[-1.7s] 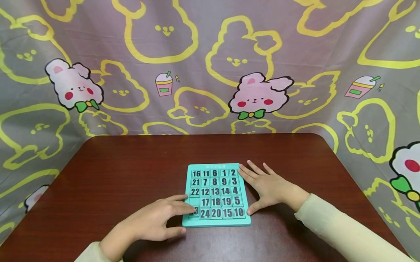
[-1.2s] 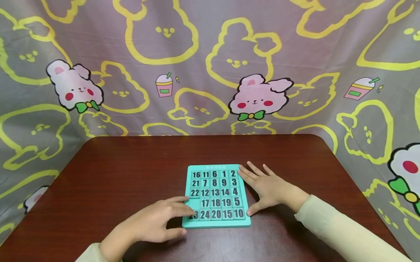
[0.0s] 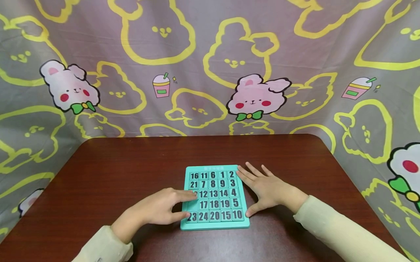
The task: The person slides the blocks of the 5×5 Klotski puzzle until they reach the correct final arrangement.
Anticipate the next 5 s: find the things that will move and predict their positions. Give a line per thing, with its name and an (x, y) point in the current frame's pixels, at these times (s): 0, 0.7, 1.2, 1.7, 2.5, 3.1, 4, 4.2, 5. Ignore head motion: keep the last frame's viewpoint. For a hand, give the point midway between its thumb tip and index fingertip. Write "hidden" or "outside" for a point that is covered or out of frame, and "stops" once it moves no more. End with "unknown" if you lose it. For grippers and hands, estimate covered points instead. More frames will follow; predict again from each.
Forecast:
teal number tile 22: (194, 195) (192, 204) stops
teal number tile 21: (194, 185) (194, 185) (194, 185) (194, 185) (194, 185) (193, 187) (194, 194) stops
left hand: (193, 207) (193, 214) (193, 213) (189, 198) (188, 192) (187, 196) (187, 202) (187, 202) (188, 185)

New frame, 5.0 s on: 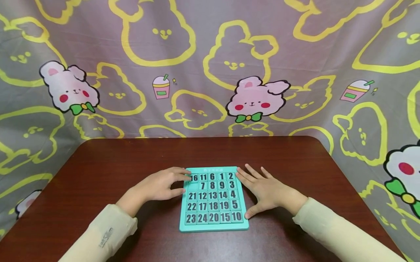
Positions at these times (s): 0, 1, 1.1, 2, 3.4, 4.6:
teal number tile 11: (203, 177) (203, 177) (203, 177) (203, 177) (204, 177) (195, 177)
left hand: (188, 186) (189, 190) (189, 191) (188, 197) (200, 185) (191, 187)

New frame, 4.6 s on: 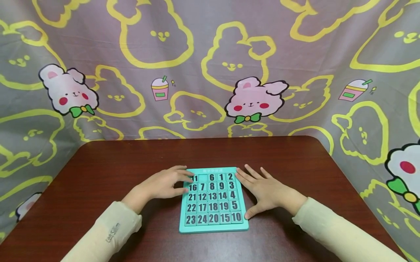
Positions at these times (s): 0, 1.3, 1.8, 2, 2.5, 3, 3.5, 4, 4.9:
teal number tile 6: (212, 178) (212, 177) (210, 177) (207, 177) (202, 178) stops
teal number tile 1: (221, 178) (221, 178) (221, 178) (221, 178) (221, 178) (221, 178) (221, 178) (221, 177) (212, 178)
left hand: (190, 188) (207, 186) (207, 187) (205, 187) (199, 188) (202, 186) (212, 187) (218, 188) (208, 190)

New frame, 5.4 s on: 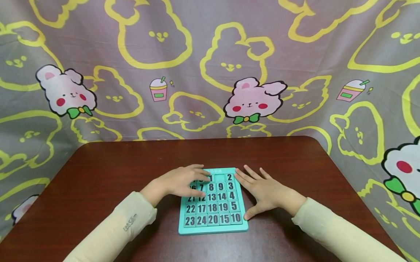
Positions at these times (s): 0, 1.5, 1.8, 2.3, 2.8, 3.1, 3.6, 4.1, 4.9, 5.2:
teal number tile 2: (230, 177) (229, 177) (224, 177) (220, 178) stops
teal number tile 3: (231, 186) (231, 186) (231, 186) (231, 186) (231, 186) (231, 186) (231, 186) (230, 182) (229, 177) (229, 177)
left hand: (208, 189) (225, 189) (221, 190) (216, 189) (215, 190) (220, 194) (227, 199) (226, 196) (225, 190) (224, 193)

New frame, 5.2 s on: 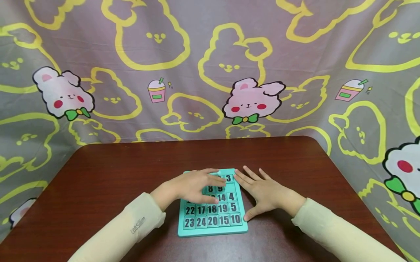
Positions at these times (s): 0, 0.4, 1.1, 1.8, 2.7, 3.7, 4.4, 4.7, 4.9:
teal number tile 4: (232, 196) (232, 196) (231, 196) (230, 187) stops
teal number tile 5: (234, 207) (234, 207) (234, 207) (234, 207) (234, 207) (233, 207) (232, 204) (232, 200) (231, 197)
left hand: (223, 194) (224, 203) (228, 210) (226, 202) (225, 205) (229, 225) (229, 224) (228, 218) (227, 215)

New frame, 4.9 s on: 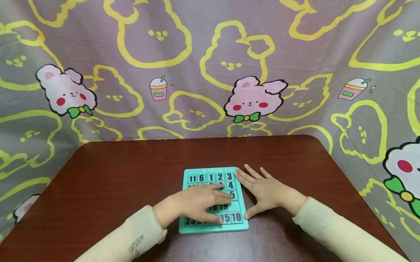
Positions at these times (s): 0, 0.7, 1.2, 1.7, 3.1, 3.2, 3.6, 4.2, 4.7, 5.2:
teal number tile 10: (236, 217) (236, 217) (236, 217) (236, 215) (235, 205) stops
teal number tile 15: (225, 218) (225, 218) (225, 218) (225, 218) (225, 218) (225, 218) (225, 218) (231, 217) (236, 217) (236, 217)
left hand: (228, 213) (229, 222) (232, 232) (230, 230) (220, 222) (218, 223) (218, 231) (223, 231) (228, 232) (215, 228)

